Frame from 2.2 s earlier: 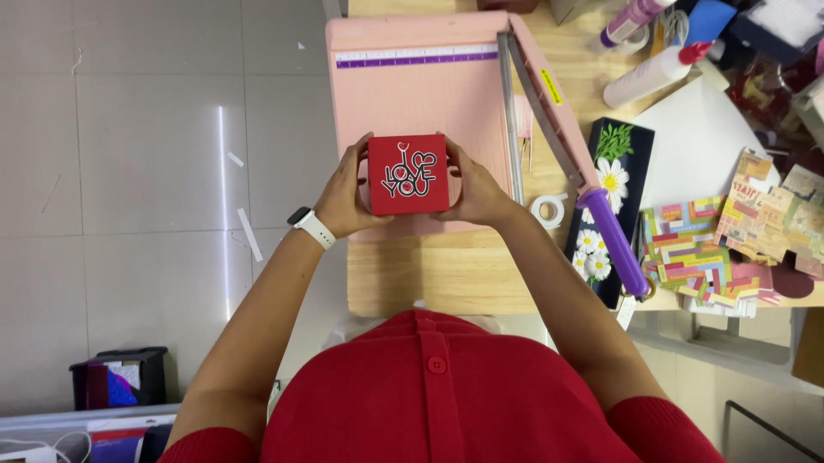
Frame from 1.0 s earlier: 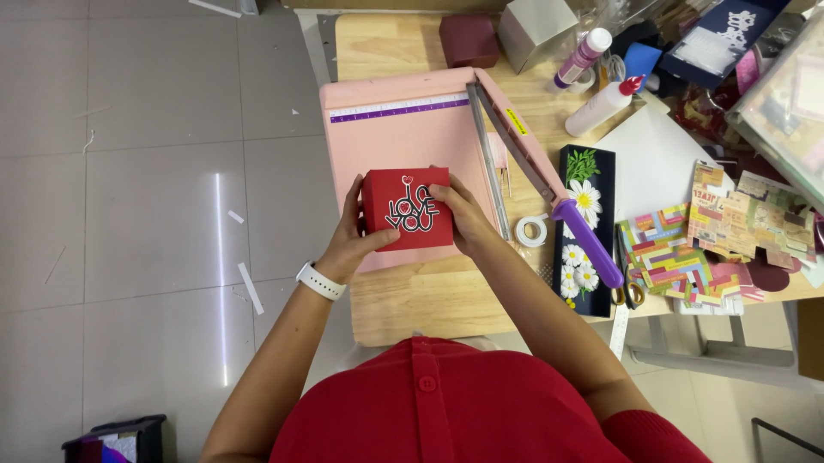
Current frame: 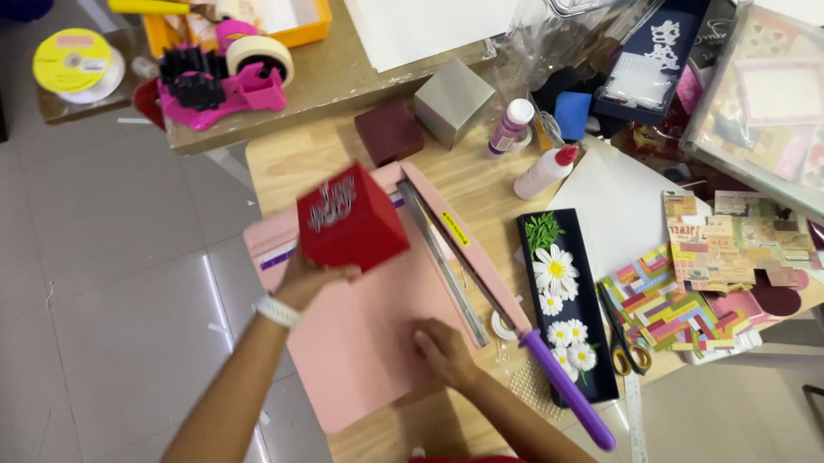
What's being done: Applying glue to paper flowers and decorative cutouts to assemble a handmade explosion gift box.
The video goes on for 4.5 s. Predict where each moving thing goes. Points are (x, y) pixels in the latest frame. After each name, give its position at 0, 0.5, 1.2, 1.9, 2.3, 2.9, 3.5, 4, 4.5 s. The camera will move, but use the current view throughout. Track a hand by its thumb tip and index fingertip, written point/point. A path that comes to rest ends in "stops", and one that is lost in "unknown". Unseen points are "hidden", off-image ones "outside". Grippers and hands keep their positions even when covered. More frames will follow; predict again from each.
red "I love you" gift box: (350, 221) (347, 64) (356, 82) (356, 82) (356, 82) hidden hidden hidden hidden
vintage collage patterned paper: (734, 239) (734, 239) (734, 239) (734, 239) (734, 239) (740, 244) (669, 272) (709, 261) (692, 251)
multicolor brick patterned paper: (663, 305) (663, 305) (663, 305) (663, 305) (663, 305) (663, 305) (663, 305) (694, 326) (680, 296)
maroon explosion box layer with chocolates: (762, 301) (762, 301) (762, 301) (762, 301) (762, 301) (762, 301) (752, 266) (793, 265) (805, 302)
left hand: (361, 276)/(344, 230) (350, 111)/(309, 54) (366, 297)/(347, 250) (377, 364)/(324, 333) (452, 386)/(442, 366) (684, 263)/(680, 250) (633, 350)/(619, 328) (678, 351)/(712, 312) (646, 321)/(679, 285)
right hand: (419, 333)/(414, 335) (412, 336)/(409, 324) (407, 343)/(408, 333) outside (633, 423)/(626, 417) (782, 258)/(792, 249) (751, 294)/(756, 293) (767, 290)/(764, 281) outside

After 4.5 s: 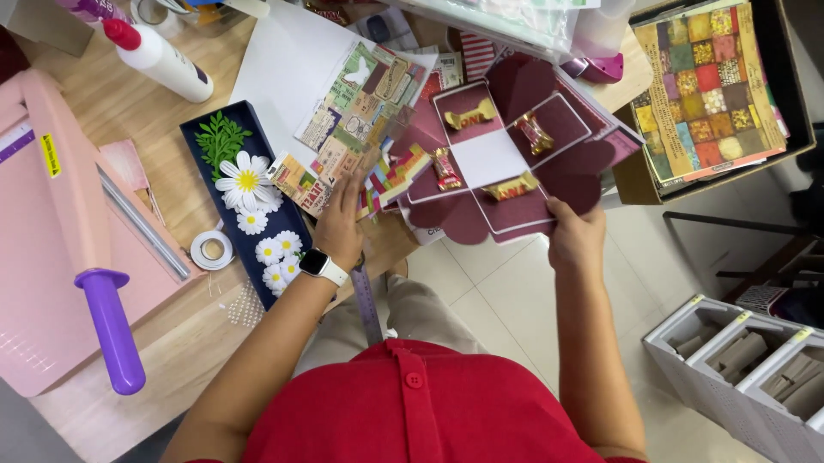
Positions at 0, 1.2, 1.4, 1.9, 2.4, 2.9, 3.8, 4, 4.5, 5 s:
vintage collage patterned paper: (345, 126) (343, 94) (369, 112) (376, 128) (311, 201) stops
multicolor brick patterned paper: (393, 177) (374, 147) (417, 186) (442, 200) stops
maroon explosion box layer with chocolates: (489, 157) (622, 169) (628, 167) (604, 119) (416, 130) outside (9, 319) (7, 317) (31, 318) (2, 327)
pink, red and black panel card: (605, 122) (669, 134) (672, 126) (449, 187) (187, 260) outside outside stops
left hand: (350, 216)/(359, 169) (339, 209)/(342, 159) (380, 209)/(378, 177) (393, 221)/(416, 174) (263, 338)/(265, 324) outside (46, 355)/(28, 312) (60, 368)/(69, 320) outside outside
right hand: (552, 195)/(561, 190) (663, 254)/(659, 244) (668, 256)/(661, 240) (653, 202)/(644, 185) (477, 251)/(487, 212) outside (154, 321)/(165, 306) (168, 323)/(178, 307) (160, 288)/(173, 291) (27, 333)/(23, 307)

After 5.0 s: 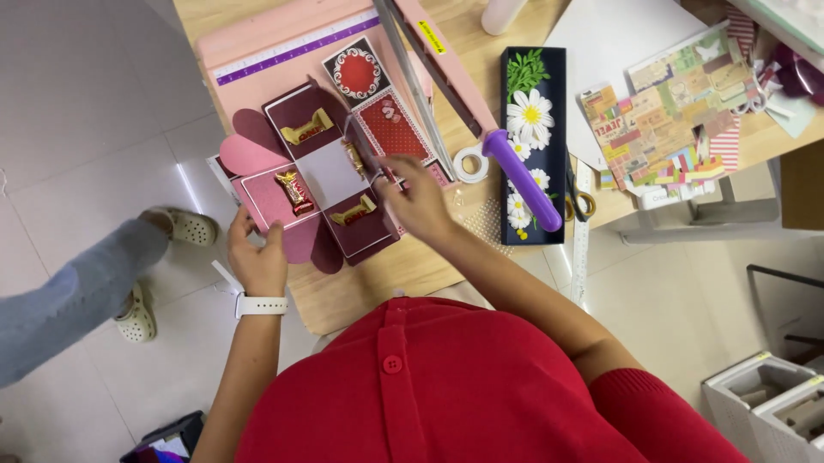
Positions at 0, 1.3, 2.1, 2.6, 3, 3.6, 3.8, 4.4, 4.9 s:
vintage collage patterned paper: (669, 108) (669, 108) (669, 108) (669, 108) (669, 108) (669, 108) (737, 121) (772, 41) (786, 60)
maroon explosion box layer with chocolates: (328, 175) (238, 170) (305, 181) (322, 167) stops
pink, red and black panel card: (380, 135) (359, 163) (591, 223) (795, 305) (690, 126) (714, 84) (714, 78) (708, 83) (783, 45)
left hand: (280, 227)/(245, 209) (164, 227)/(142, 212) (239, 219)/(233, 204) (289, 197)/(272, 178) (509, 270)/(518, 261) (629, 165)/(652, 133) (636, 138)/(652, 125) (639, 192)/(667, 136) (694, 124)/(685, 109)
right hand: (378, 179)/(374, 157) (423, 180)/(441, 166) (671, 286)/(678, 278) (715, 391)/(741, 389) (629, 224)/(646, 220) (672, 173)/(696, 142) (707, 149)/(734, 132) (732, 82)/(713, 87) (726, 175)/(738, 157)

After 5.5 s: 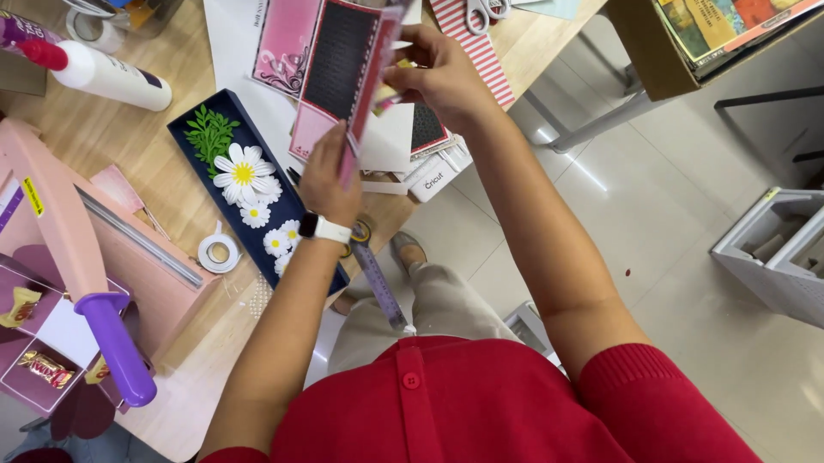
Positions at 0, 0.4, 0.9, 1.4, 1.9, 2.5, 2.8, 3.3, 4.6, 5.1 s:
vintage collage patterned paper: hidden hidden hidden (358, 19) (422, 20) stops
pink, red and black panel card: (340, 62) (329, 70) (336, 62) (316, 36) (377, 83) hidden hidden hidden (352, 102) (352, 102)
stack of cards with red and black top sheet: (427, 131) (415, 118) (398, 76) (369, 2) hidden hidden hidden hidden hidden hidden
left hand: (355, 158)/(341, 121) (326, 159)/(329, 136) (352, 156)/(336, 128) (295, 121)/(298, 107) (363, 180)/(391, 146) (450, 309)/(490, 282) (490, 387)/(534, 384) outside (435, 440)/(449, 428) (364, 404)/(375, 386)
right hand: (393, 71)/(386, 41) (429, 98)/(444, 74) (360, 39)/(377, 16) (490, 60)/(471, 64) (507, 206)/(501, 201) (485, 391)/(484, 378) outside/(478, 462) outside outside (460, 390)/(457, 387)

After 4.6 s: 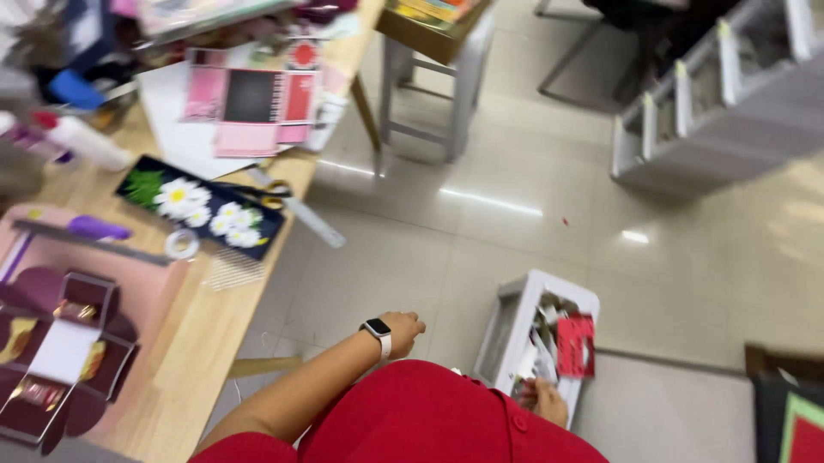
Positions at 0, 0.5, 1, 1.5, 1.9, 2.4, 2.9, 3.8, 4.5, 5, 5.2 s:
navy tray of embellishments: (90, 32) (90, 32) (90, 32) (116, 16) (145, 3) (285, 102) (280, 84) (285, 93) (294, 104) stops
dark red lettering cutout: hidden hidden hidden hidden hidden (288, 121) (276, 104) (281, 115) hidden hidden hidden
left hand: (407, 337)/(421, 331) (328, 312)/(335, 301) (322, 217)/(325, 223) (320, 294)/(319, 292) (307, 256)/(307, 255) (262, 196)/(271, 201) (268, 156)/(229, 143) (294, 150)/(268, 124) (290, 131)/(288, 109) (304, 122)/(287, 109) (288, 85)/(273, 81)
right hand: (540, 379)/(525, 384) (417, 294)/(415, 296) (227, 100)/(231, 107) (121, 43)/(134, 43) outside (302, 176)/(312, 179) (309, 166)/(315, 174) (310, 116)/(291, 93) (314, 108)/(302, 91) (313, 82)/(299, 79) (298, 80)/(283, 76)

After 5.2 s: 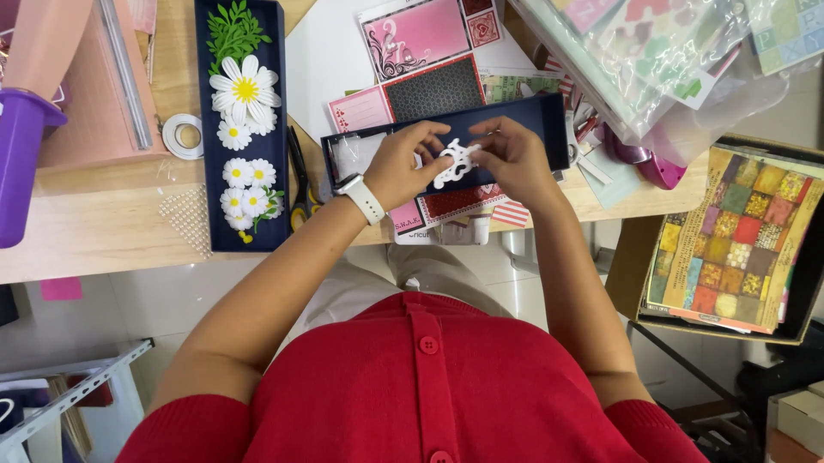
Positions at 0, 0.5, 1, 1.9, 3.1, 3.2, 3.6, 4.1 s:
white lettering cutout: (456, 162) (378, 177) (382, 178) (433, 163) (424, 168) stops
dark red lettering cutout: hidden (425, 157) (428, 156) (460, 160) (242, 212) (238, 221) (252, 214) (251, 230)
left hand: (450, 161)/(448, 132) (371, 176)/(364, 160) (374, 185)/(358, 167) (442, 188)/(417, 145) (244, 214)/(236, 210) (243, 218)/(232, 215) (271, 198)/(251, 210) (249, 205)/(251, 212)
right hand: (474, 157)/(470, 130) (425, 175)/(430, 145) (433, 162)/(441, 154) (461, 137)/(458, 103) unknown

